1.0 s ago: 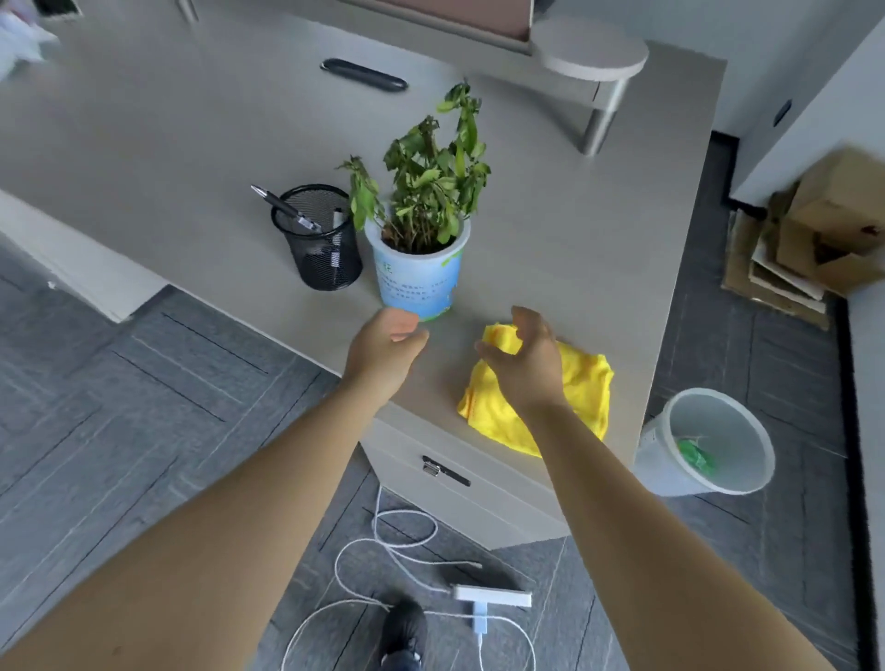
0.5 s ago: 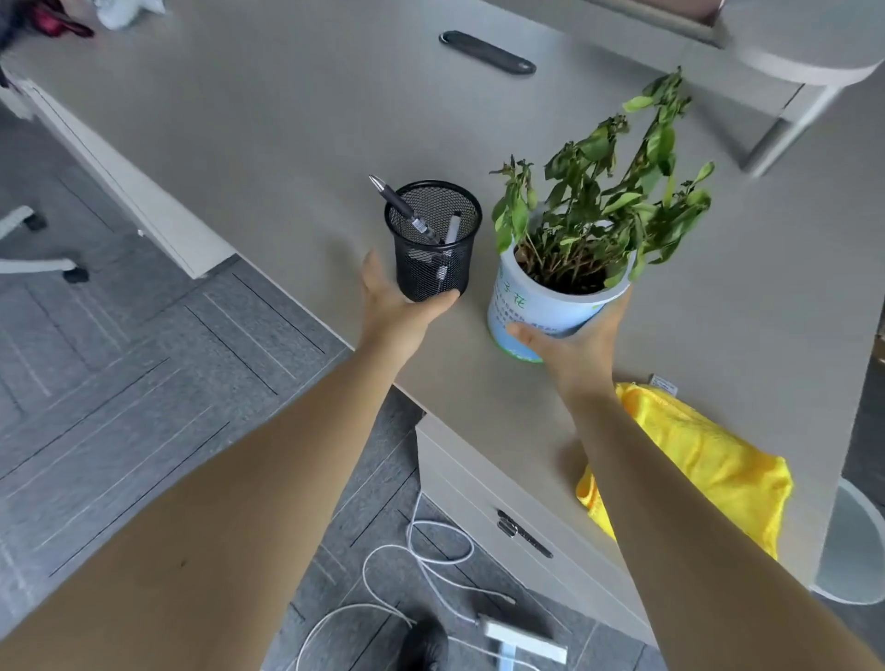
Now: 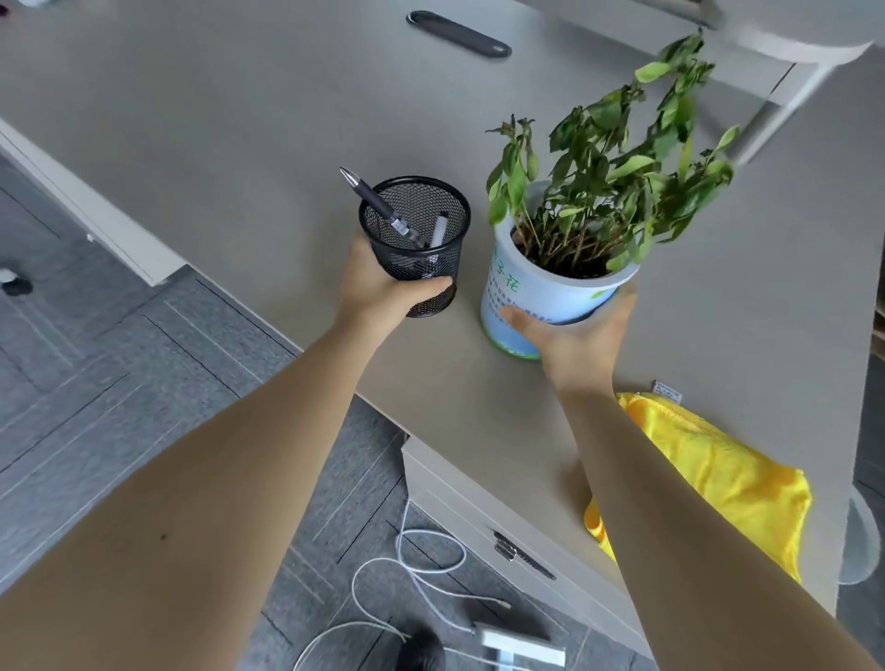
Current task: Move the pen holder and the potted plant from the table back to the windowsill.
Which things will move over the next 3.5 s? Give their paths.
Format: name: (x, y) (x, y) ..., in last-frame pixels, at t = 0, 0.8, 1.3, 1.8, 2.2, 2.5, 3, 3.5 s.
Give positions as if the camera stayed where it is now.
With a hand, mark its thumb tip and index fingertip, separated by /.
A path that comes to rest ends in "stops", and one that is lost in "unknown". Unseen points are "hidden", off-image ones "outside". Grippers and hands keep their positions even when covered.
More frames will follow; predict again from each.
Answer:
black mesh pen holder with pens: (416, 246) (675, 345) hidden hidden hidden hidden hidden hidden
green plant in blue and white pot: (560, 266) outside hidden hidden hidden hidden hidden hidden
left hand: (452, 284)/(411, 236) (765, 428)/(642, 297) unknown
right hand: (501, 310)/(592, 264) (821, 447)/outside unknown

